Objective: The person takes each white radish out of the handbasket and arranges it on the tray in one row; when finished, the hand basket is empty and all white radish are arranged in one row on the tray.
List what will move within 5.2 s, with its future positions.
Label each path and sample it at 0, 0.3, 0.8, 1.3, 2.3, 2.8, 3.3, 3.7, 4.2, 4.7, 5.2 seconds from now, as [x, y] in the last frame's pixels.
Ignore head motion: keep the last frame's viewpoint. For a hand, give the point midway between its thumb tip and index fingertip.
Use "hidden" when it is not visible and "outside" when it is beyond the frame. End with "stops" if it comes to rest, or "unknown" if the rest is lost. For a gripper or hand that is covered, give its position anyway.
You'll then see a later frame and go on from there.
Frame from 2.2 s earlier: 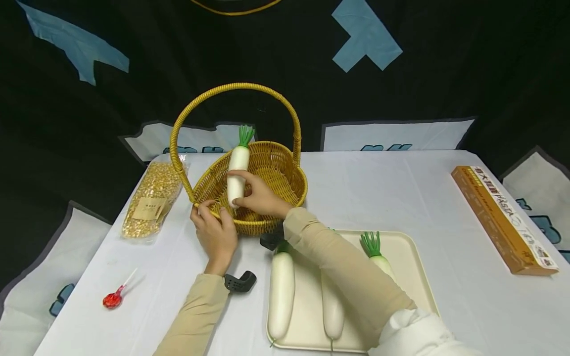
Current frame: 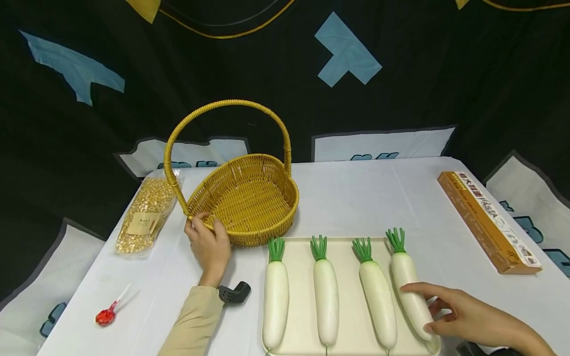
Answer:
white radish with green leaves: [411, 294] [412, 302] [412, 301] [418, 302] [404, 303] [405, 303] [404, 303] [403, 303] [414, 304] stops
right hand: [404, 305] [404, 311] [402, 307] [411, 305] [410, 301] [399, 276] [392, 279] [388, 282] [395, 280] [395, 281] [402, 276]

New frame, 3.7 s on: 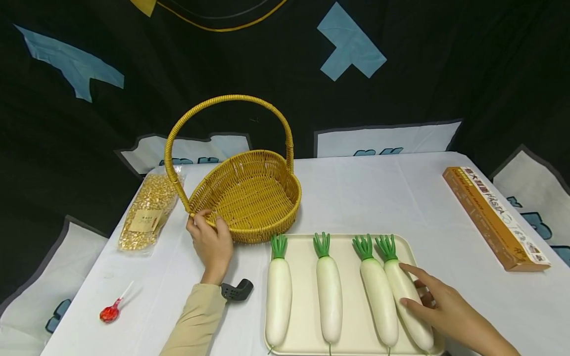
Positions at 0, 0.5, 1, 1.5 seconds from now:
right hand: [392, 280] [399, 278] [399, 279] [406, 274]

